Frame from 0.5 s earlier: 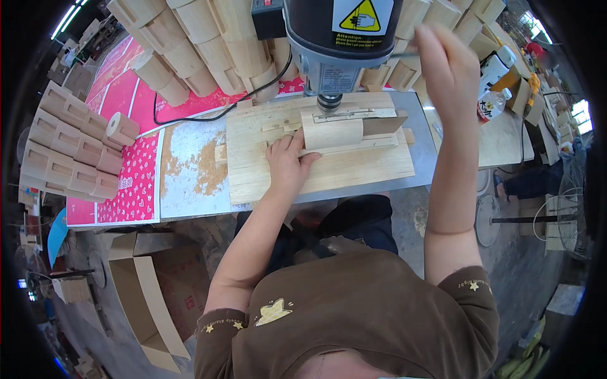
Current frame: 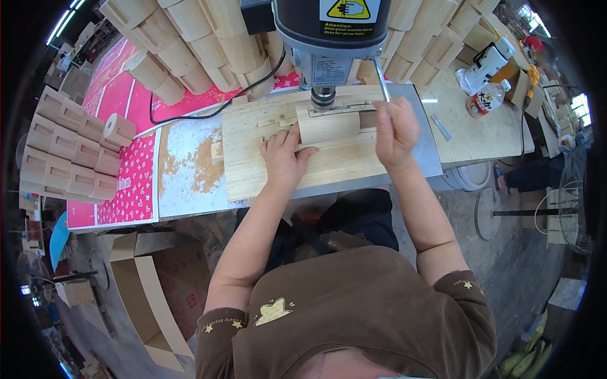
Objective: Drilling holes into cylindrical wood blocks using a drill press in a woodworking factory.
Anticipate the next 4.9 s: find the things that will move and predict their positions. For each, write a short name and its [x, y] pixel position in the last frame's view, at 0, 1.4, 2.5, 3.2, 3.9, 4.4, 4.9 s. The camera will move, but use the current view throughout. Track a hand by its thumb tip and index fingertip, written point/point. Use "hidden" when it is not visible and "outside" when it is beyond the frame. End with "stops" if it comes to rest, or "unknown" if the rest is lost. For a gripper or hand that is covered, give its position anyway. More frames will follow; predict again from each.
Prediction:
cylindrical wood block: [328, 124] [285, 156] [312, 126] [307, 127] [326, 125] stops
wooden drilling jig with metal guide: [366, 123] [337, 147] [356, 124] [350, 125] [368, 122] stops
drill press feed lever: [381, 79] hidden hidden [383, 76] [395, 52] [385, 74] [387, 37]
left hand: [314, 151]/[299, 124] [265, 139]/[263, 159] [298, 154]/[281, 127] [293, 156]/[279, 130] [312, 151]/[299, 124] [312, 150]/[300, 125] [318, 145]/[305, 132]
right hand: [381, 106]/[380, 100] [371, 134]/[371, 121] outside [373, 105]/[374, 105] [415, 41]/[405, 45] [386, 103]/[384, 101] [386, 15]/[384, 12]

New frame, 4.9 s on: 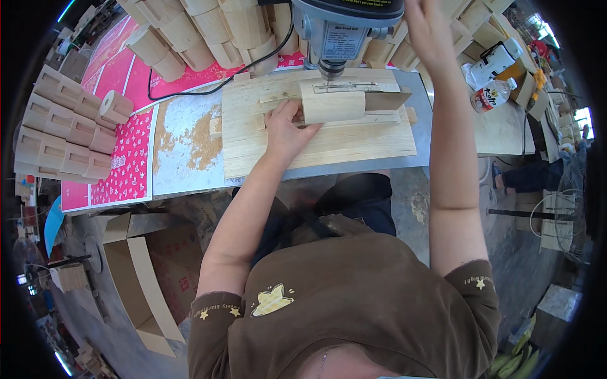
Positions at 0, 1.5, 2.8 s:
cylindrical wood block: [333, 103] [96, 89] [94, 94]
wooden drilling jig with metal guide: [376, 105] [349, 141] [334, 137]
drill press feed lever: [399, 22] hidden [386, 12]
left hand: [323, 123]/[310, 110] [101, 87]/[89, 87] [149, 53]/[127, 65]
right hand: outside [391, 146]/[392, 125] [371, 140]/[376, 120]

